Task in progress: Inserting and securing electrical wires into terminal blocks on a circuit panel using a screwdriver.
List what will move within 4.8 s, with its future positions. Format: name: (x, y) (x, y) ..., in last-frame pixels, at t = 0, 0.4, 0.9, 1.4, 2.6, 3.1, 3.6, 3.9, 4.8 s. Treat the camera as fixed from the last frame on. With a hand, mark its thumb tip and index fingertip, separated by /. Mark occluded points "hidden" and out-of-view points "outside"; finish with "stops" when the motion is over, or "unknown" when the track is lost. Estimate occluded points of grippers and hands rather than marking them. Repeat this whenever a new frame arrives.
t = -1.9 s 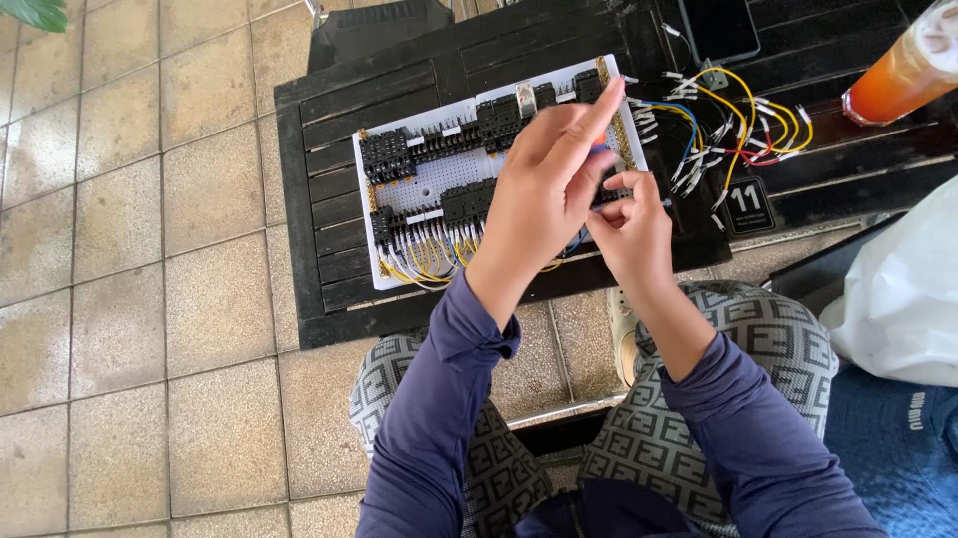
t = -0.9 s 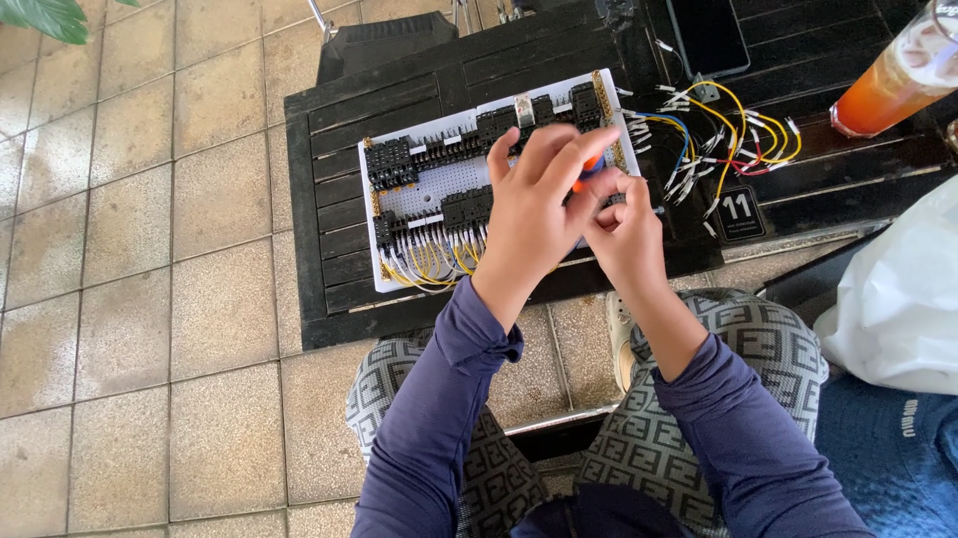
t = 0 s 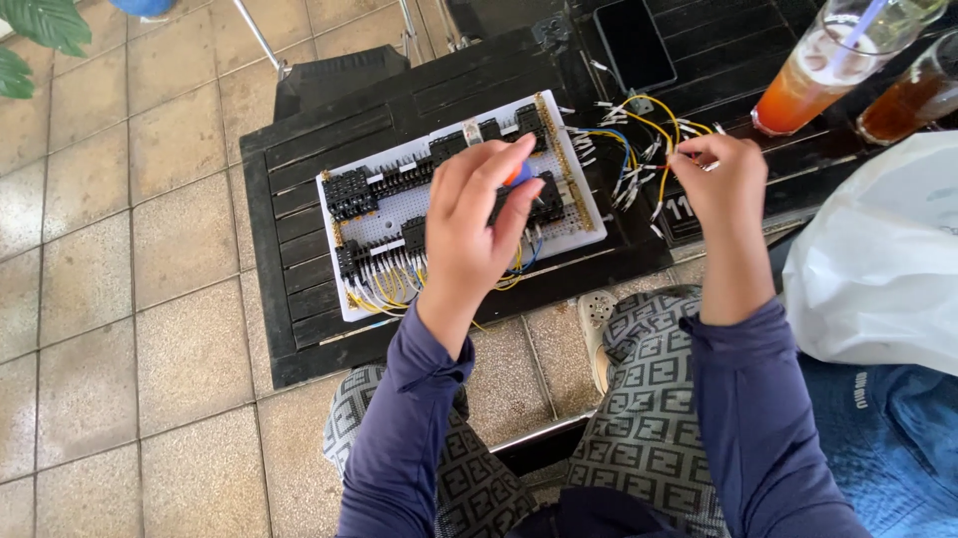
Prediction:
orange and blue screwdriver: (518, 176) (443, 203) (396, 231) (407, 208) (449, 198) (450, 195) (451, 184) (453, 187) (461, 193)
blue wire with white ends: (618, 138) (618, 138) (583, 133) hidden (479, 248) stops
left hand: (533, 182)/(525, 138) (441, 208)/(408, 178) (353, 232)/(321, 211) (380, 211)/(353, 183) (452, 197)/(432, 155) (453, 196)/(434, 155) (467, 182)/(443, 142) (469, 185)/(451, 145) (459, 188)/(465, 160)
right hand: (671, 156)/(681, 146) (679, 138)/(686, 133) (597, 139)/(599, 129) (592, 127)/(594, 154) (511, 246)/(513, 261) (508, 249)/(508, 263) stops

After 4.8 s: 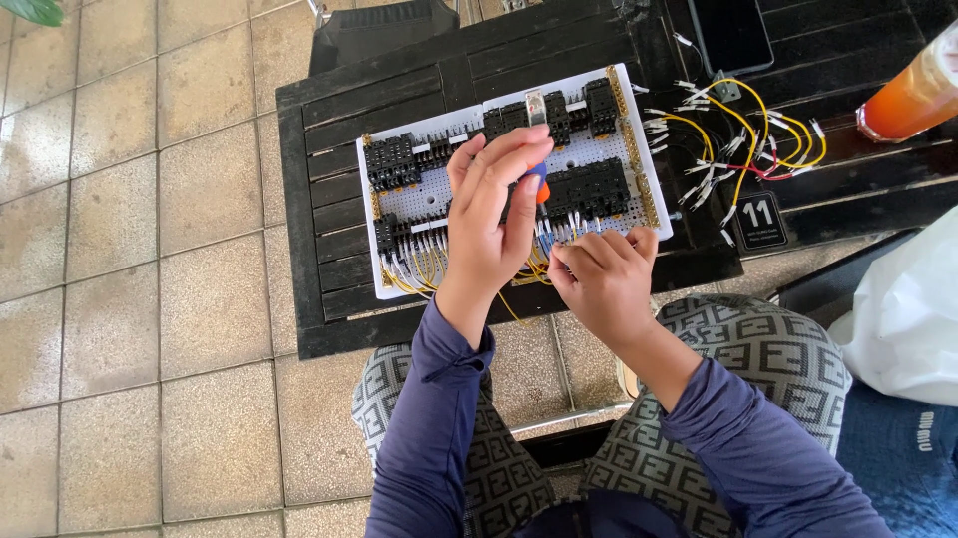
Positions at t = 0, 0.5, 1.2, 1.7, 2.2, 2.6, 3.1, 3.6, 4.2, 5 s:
orange and blue screwdriver: (539, 184) (542, 182) (540, 179) (536, 176) (555, 176) (576, 189) (573, 191) (575, 192) (591, 195) (605, 195)
blue wire with white ends: (548, 247) (549, 246) (546, 248) (598, 260) (588, 270) (595, 272) stops
left hand: (537, 177)/(550, 146) (540, 184)/(555, 144) (545, 177)/(545, 130) (541, 173)/(541, 128) (566, 183)/(567, 151) (587, 192)/(593, 163) (587, 195)/(593, 165) (587, 195)/(593, 165) (602, 203)/(601, 170) (614, 205)/(617, 173)
right hand: (560, 246)/(562, 256) (562, 246)/(562, 256) (561, 248)/(559, 257) (643, 242)/(640, 241) (609, 240)/(636, 212) (611, 239)/(609, 237) stops

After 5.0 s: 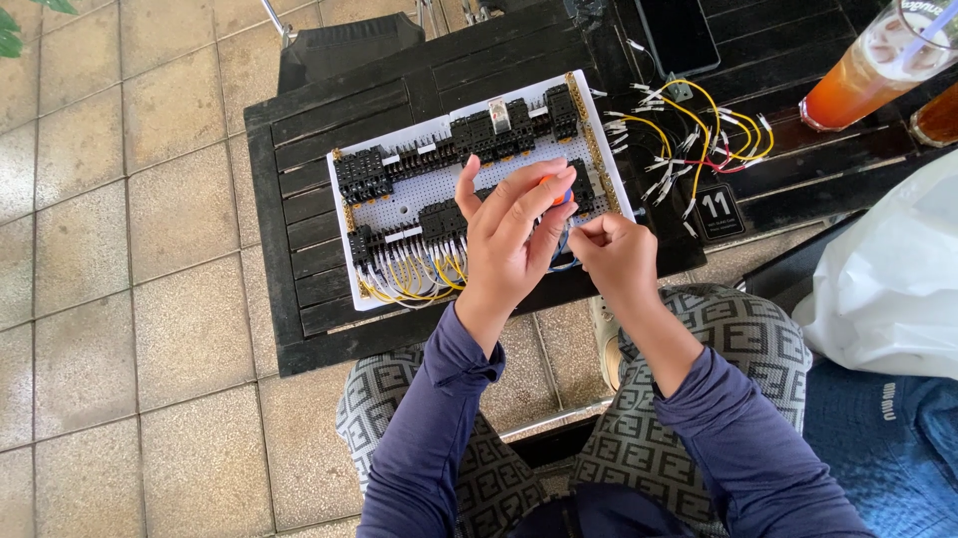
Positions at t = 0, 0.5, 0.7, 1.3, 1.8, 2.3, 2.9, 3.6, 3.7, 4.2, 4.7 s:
orange and blue screwdriver: (563, 194) (563, 196) (564, 197) (573, 193) (578, 190) (579, 194) (574, 194) (492, 206) (493, 235) (498, 321) (473, 382)
glass of orange iced drink with straw: (871, 69) (871, 69) (871, 69) (871, 69) (871, 69) (871, 69) (871, 69) (879, 52) (877, 54) (631, 238) (534, 322)
left hand: (573, 203)/(572, 172) (575, 203)/(576, 176) (577, 203)/(575, 175) (584, 200)/(584, 169) (576, 190)/(592, 149) (601, 188)/(610, 161) (574, 185)/(586, 144) (508, 215)/(491, 162) (525, 216)/(512, 211) (567, 304)/(525, 231) (583, 377)/(567, 345)
right hand: (577, 232)/(578, 234) (579, 230)/(580, 227) (578, 227)/(577, 226) (579, 243)/(575, 226) (581, 243)/(575, 226) (582, 246)/(577, 228) (656, 185)/(653, 183) (825, 57)/(942, 40) (816, 61)/(947, 37) (575, 286)/(619, 225) (516, 368)/(541, 275)

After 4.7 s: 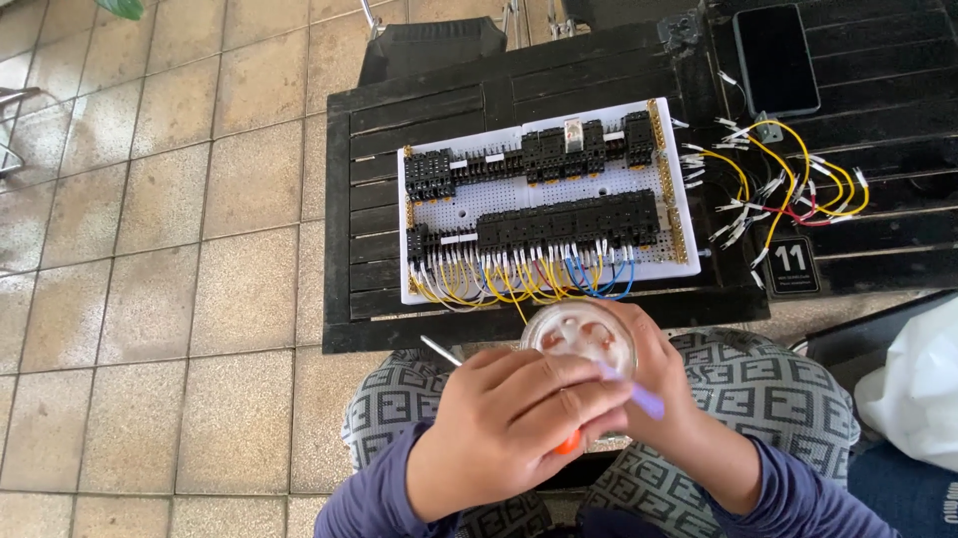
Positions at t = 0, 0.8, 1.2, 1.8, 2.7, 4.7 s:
orange and blue screwdriver: (516, 407) (488, 413) (506, 448) (515, 451) (519, 452) (462, 325)
glass of orange iced drink with straw: (579, 351) (598, 397) (593, 401) (601, 403) (594, 408) outside
left hand: (629, 425)/(619, 390) outside/(614, 506) (551, 532)/outside (553, 532)/(561, 526) (548, 519)/(563, 512) (493, 311)/(483, 299)
right hand: (552, 393)/(594, 304) (631, 381)/(605, 336) (587, 386)/(604, 338) (594, 403)/(620, 339) (611, 397)/(614, 342) (952, 200)/outside

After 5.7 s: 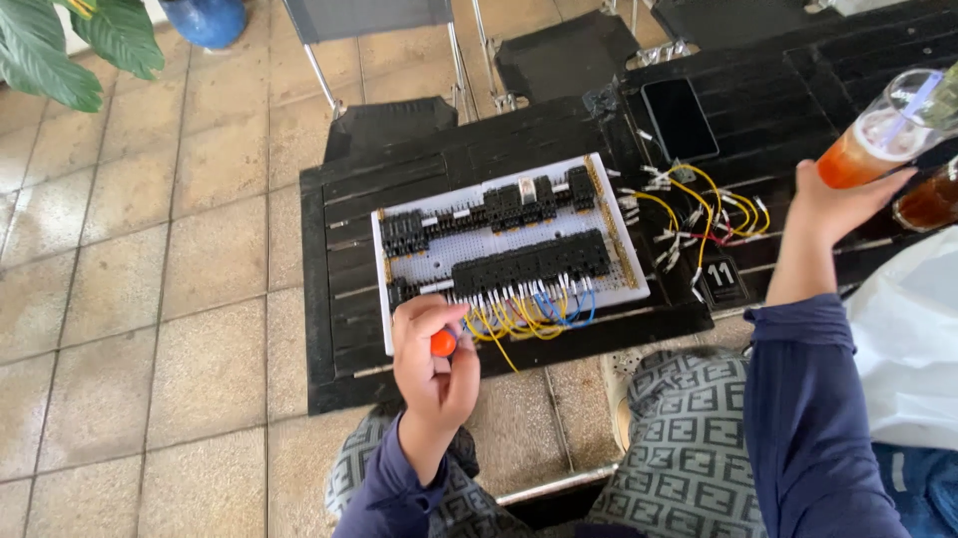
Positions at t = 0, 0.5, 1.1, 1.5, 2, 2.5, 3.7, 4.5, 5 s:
orange and blue screwdriver: (446, 339) (442, 347) (444, 317) (462, 304) (508, 248) (556, 260) (550, 230) (544, 247) (541, 246)
glass of orange iced drink with straw: (883, 134) (859, 154) stops
short yellow wire with white ends: hidden hidden (577, 277) (559, 295) hidden hidden hidden hidden hidden
left hand: (456, 338)/(464, 315) (456, 339)/(460, 311) (448, 302)/(448, 274) (474, 291)/(475, 265) (514, 243)/(509, 207) (555, 259)/(577, 218) (563, 239)/(570, 188) (544, 241)/(555, 210) (549, 252)/(545, 202)
right hand: (811, 160)/(914, 171) (654, 222)/(658, 218) (572, 265)/(574, 271) (562, 291)/(559, 293) (557, 294)/(554, 298) (558, 297)/(555, 301) (555, 292)/(555, 298) stops

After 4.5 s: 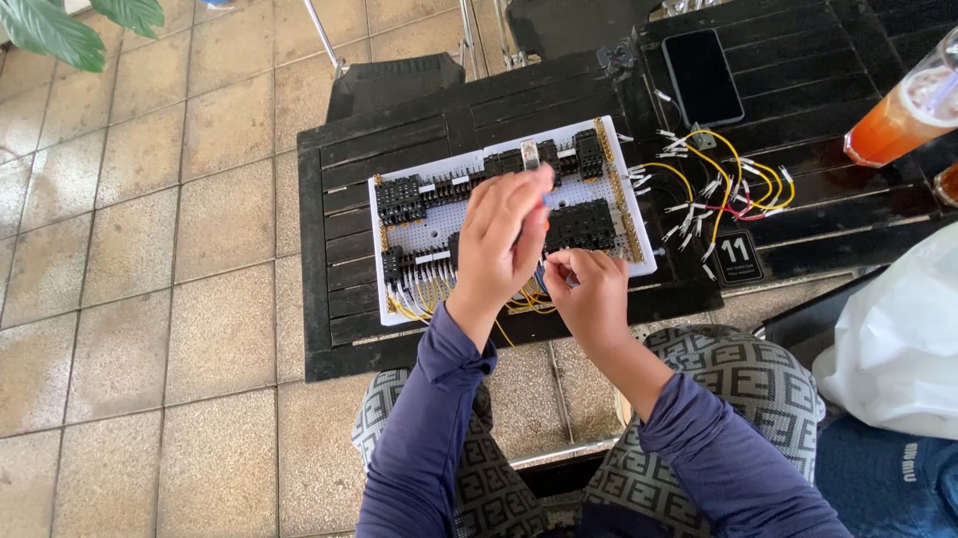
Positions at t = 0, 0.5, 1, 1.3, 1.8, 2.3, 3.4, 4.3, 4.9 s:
orange and blue screwdriver: (542, 218) (538, 218) (548, 219) (536, 212) (556, 219) (560, 229) (555, 226) (547, 205) (610, 202)
short yellow wire with white ends: hidden hidden hidden (559, 273) (588, 272) (584, 298) (579, 299) (575, 298) hidden
left hand: (542, 211)/(555, 178) (546, 225)/(542, 169) (560, 221)/(568, 176) (551, 216)/(557, 164) (566, 224)/(574, 171) (573, 230)/(592, 188) (570, 230)/(583, 184) (570, 217)/(551, 160) (623, 208)/(620, 160)
right hand: (552, 265)/(552, 266) (554, 264)/(554, 268) (554, 266)/(554, 268) (570, 280)/(561, 267) (630, 259)/(626, 254) (609, 267)/(612, 264) (609, 266)/(609, 260) (602, 259)/(622, 237) (606, 256)/(618, 232)

